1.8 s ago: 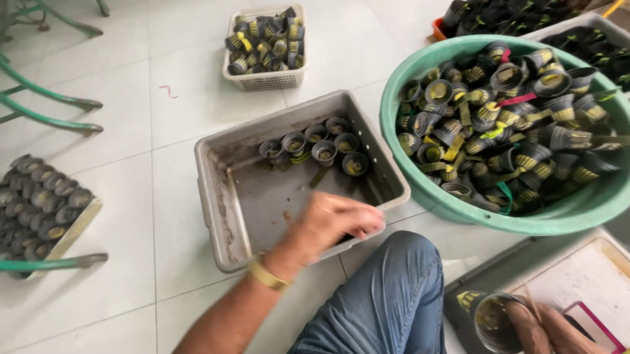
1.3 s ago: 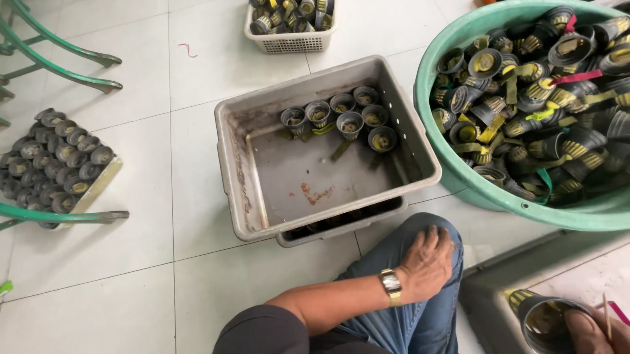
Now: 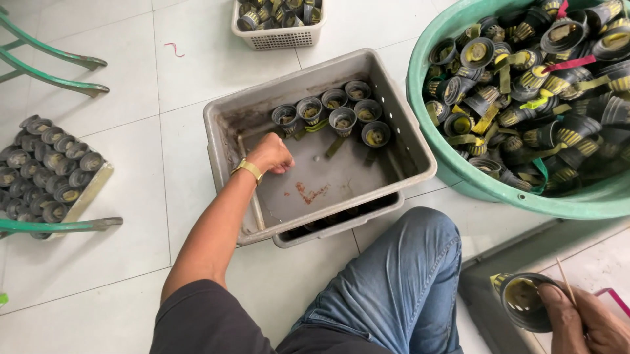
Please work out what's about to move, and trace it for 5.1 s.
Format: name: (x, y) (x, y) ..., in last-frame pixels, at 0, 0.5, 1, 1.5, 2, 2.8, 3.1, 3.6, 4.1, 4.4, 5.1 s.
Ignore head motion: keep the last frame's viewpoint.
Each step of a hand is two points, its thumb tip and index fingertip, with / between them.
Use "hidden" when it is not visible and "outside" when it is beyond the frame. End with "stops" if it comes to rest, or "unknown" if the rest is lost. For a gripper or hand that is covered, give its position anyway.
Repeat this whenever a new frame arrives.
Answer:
small black net cup with yellow sponge: (529, 301) (530, 299) (524, 301) (555, 320) (568, 330) (561, 324) (553, 326) (556, 341) (561, 328) (551, 344) (524, 330)
thin wooden skewer: (570, 290) (571, 287) (557, 287) (604, 317) (620, 333) (611, 330) (590, 319) outside outside outside outside
left hand: (292, 163)/(287, 161) (300, 165)/(301, 168) (300, 169)/(300, 166) (427, 208)/(431, 205) (471, 213)/(475, 210) (444, 223)/(438, 209) (455, 299)/(461, 260) (538, 348)/(591, 306) (539, 338)/(592, 299) outside/(574, 317) (504, 340)/(548, 309)
right hand: (555, 288)/(550, 283) (557, 286)/(549, 280) (550, 291)/(550, 280) (590, 314)/(593, 300) (604, 328)/(608, 316) (594, 319)/(594, 308) (591, 326)/(581, 311) outside outside outside outside

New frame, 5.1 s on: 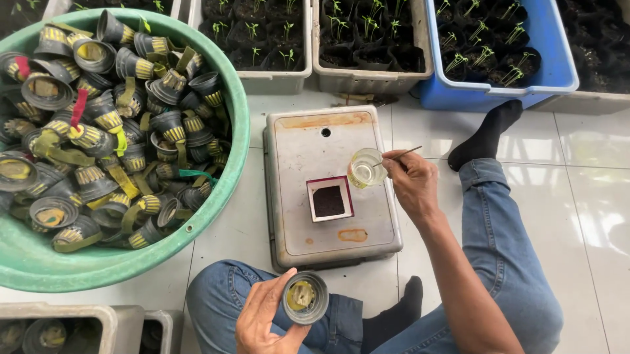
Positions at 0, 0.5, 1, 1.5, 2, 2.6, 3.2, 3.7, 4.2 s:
small black net cup with yellow sponge: (304, 298) (291, 289) (260, 264) (275, 268) stops
thin wooden skewer: (397, 156) (391, 162) (373, 200) (370, 205) (369, 206) (394, 194) (389, 199) (389, 196) (368, 203)
left hand: (310, 316)/(291, 271) (302, 307)/(278, 269) (276, 276)/(262, 257) (286, 280)/(267, 253) stops
right hand: (386, 160)/(383, 160) (388, 153)/(387, 146) (360, 202)/(357, 201) (359, 207)/(359, 206) (359, 208)/(359, 206) (392, 195)/(386, 195) (377, 202)/(374, 199) (375, 198)/(373, 197) (358, 204)/(361, 203)

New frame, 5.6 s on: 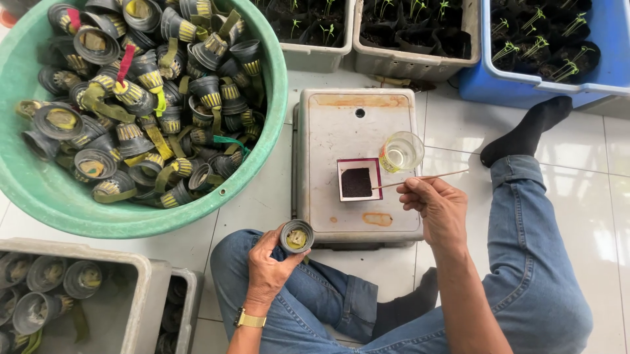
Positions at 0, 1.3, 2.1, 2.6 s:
small black net cup with yellow sponge: (296, 237) (319, 238) (388, 285) (386, 279)
thin wooden skewer: (419, 180) (446, 196) (481, 246) (460, 236)
left hand: (307, 250)/(291, 225) (327, 250)/(309, 223) (381, 304)/(374, 250) (374, 298)/(374, 246)
right hand: (413, 180)/(409, 182) (440, 202)/(428, 201) (461, 253)/(446, 251) (443, 244)/(432, 247)

